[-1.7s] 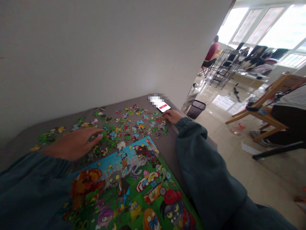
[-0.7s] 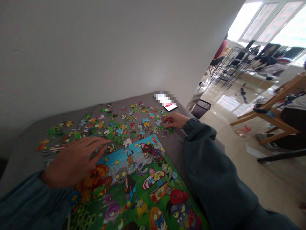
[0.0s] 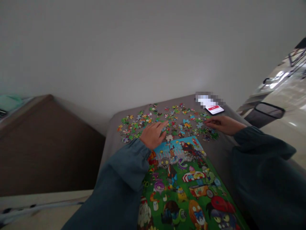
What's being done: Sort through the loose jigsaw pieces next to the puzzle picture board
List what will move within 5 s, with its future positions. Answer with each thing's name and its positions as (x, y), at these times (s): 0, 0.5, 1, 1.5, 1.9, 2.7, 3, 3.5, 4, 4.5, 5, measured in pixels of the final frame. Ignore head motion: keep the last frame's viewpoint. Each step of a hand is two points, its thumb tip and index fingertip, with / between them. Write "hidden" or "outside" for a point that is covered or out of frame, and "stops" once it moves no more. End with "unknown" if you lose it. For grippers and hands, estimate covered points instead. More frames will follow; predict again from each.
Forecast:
colorful cartoon puzzle picture board: (174, 192) (174, 192) (174, 192) (174, 192) (174, 192) (174, 192) (174, 192) (174, 191) (170, 180) stops
left hand: (165, 132)/(168, 122) (158, 130)/(160, 122) (158, 131)/(161, 124) (159, 129)/(161, 124) (162, 128)/(161, 125) (127, 186)/(130, 170) (128, 179)/(127, 164) (139, 170)/(137, 157) (132, 166)/(134, 153) (145, 170)/(135, 149) (138, 164)/(134, 151)
right hand: (204, 126)/(205, 126) (203, 128)/(203, 128) (203, 129)/(202, 128) (202, 129)/(201, 128) (201, 127)/(200, 127) (221, 180)/(208, 165) (225, 174)/(216, 165) (228, 174)/(220, 167) (223, 176)/(214, 153) (208, 184)/(203, 159) outside/(180, 194)

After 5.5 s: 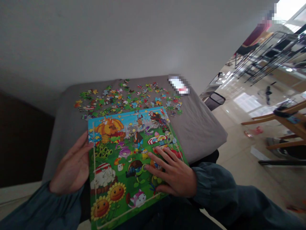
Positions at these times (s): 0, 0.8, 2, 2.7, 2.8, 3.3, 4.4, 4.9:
colorful cartoon puzzle picture board: (138, 155) (139, 155) (171, 154) (149, 167) (148, 168) stops
left hand: (99, 141)/(97, 129) (102, 149)/(89, 127) unknown
right hand: (156, 193)/(144, 168) (177, 149)/(172, 134) (206, 151)/(204, 138) (162, 151)/(155, 133) (144, 158)/(138, 130) (142, 145)/(134, 134) (161, 114)/(156, 112) (164, 125)/(158, 121)

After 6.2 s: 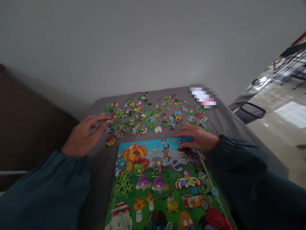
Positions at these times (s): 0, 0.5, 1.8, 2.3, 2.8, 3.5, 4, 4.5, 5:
left hand: (106, 123)/(111, 119) (136, 141)/(137, 129) (148, 131)/(148, 121) (153, 131)/(154, 122) (152, 134)/(155, 126) (150, 132)/(150, 122) (144, 133)/(138, 121) (140, 133)/(136, 121) (139, 122)/(137, 112)
right hand: (178, 146)/(172, 138) (180, 136)/(173, 132) (178, 134)/(172, 135) stops

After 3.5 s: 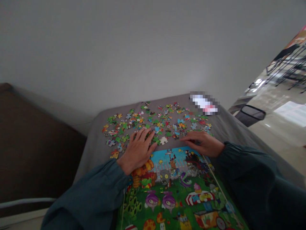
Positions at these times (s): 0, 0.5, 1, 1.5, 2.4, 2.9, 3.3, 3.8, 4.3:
left hand: (156, 143)/(155, 133) (149, 144)/(143, 132) (146, 145)/(140, 131) (144, 133)/(141, 123) (146, 134)/(142, 125) stops

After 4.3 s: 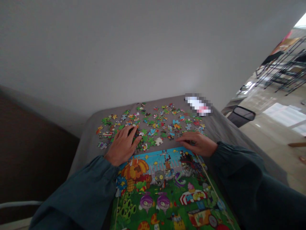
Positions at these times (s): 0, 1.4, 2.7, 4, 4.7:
left hand: (140, 137)/(138, 128) (138, 137)/(137, 127) (140, 152)/(144, 137) stops
right hand: (181, 142)/(174, 144) (184, 118)/(179, 117) (202, 116)/(197, 114) (193, 126)/(191, 111) (178, 129)/(177, 124)

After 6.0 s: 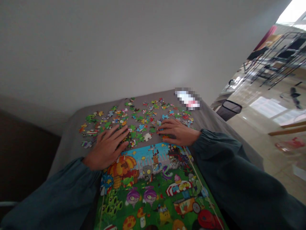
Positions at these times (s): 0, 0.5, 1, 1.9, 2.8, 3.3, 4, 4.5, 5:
left hand: (128, 142)/(130, 131) (129, 132)/(132, 125) (117, 139)/(121, 133) (107, 139)/(119, 134) (102, 158)/(115, 162) (92, 142)/(102, 140) (91, 135)/(96, 132) (97, 136)/(102, 133) (101, 137)/(105, 134)
right hand: (163, 141)/(156, 135) (162, 140)/(156, 135) (162, 139)/(156, 135) (163, 139)/(156, 135) (163, 149)/(159, 146) (164, 152)/(160, 146) stops

